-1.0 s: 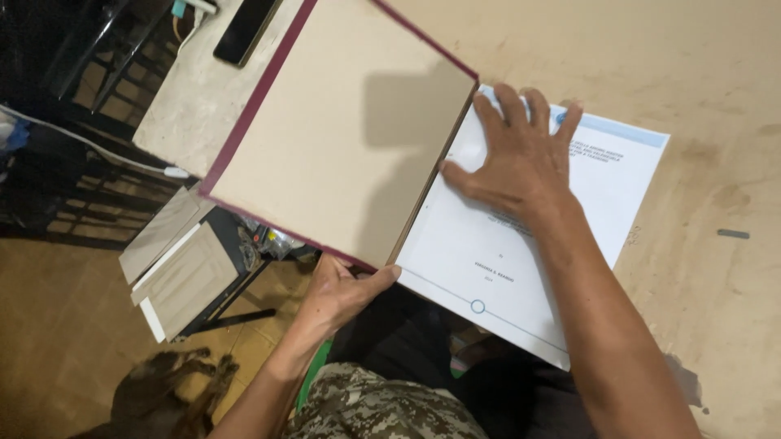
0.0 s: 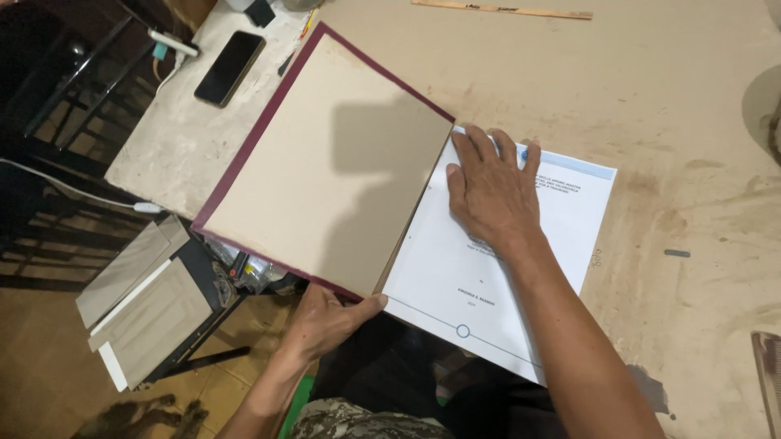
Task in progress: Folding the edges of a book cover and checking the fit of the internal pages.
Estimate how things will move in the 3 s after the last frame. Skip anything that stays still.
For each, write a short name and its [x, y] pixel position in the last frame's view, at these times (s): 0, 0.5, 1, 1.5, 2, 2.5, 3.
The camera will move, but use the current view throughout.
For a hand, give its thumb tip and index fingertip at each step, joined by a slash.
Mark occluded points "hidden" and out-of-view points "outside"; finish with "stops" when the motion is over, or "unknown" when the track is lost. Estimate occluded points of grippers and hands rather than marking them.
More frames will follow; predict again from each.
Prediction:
maroon hardcover book cover: [397, 201] [399, 199] [402, 206] [407, 211] [411, 216] [404, 210] [404, 210]
stack of printed white pages: [498, 246] [504, 245] [506, 243] [503, 240] [503, 240] [505, 238] [524, 231]
left hand: [384, 300]/[370, 277] [380, 302]/[357, 291] [383, 295]/[337, 299] [314, 265]/[308, 255] [310, 265]/[308, 256] [383, 273]/[383, 220] [429, 232]/[454, 189]
right hand: [455, 166]/[457, 137] [436, 179]/[453, 137] [428, 199]/[450, 135] [626, 334]/[647, 316] [616, 329]/[626, 314] [542, 331]/[576, 307] [539, 329]/[578, 303]

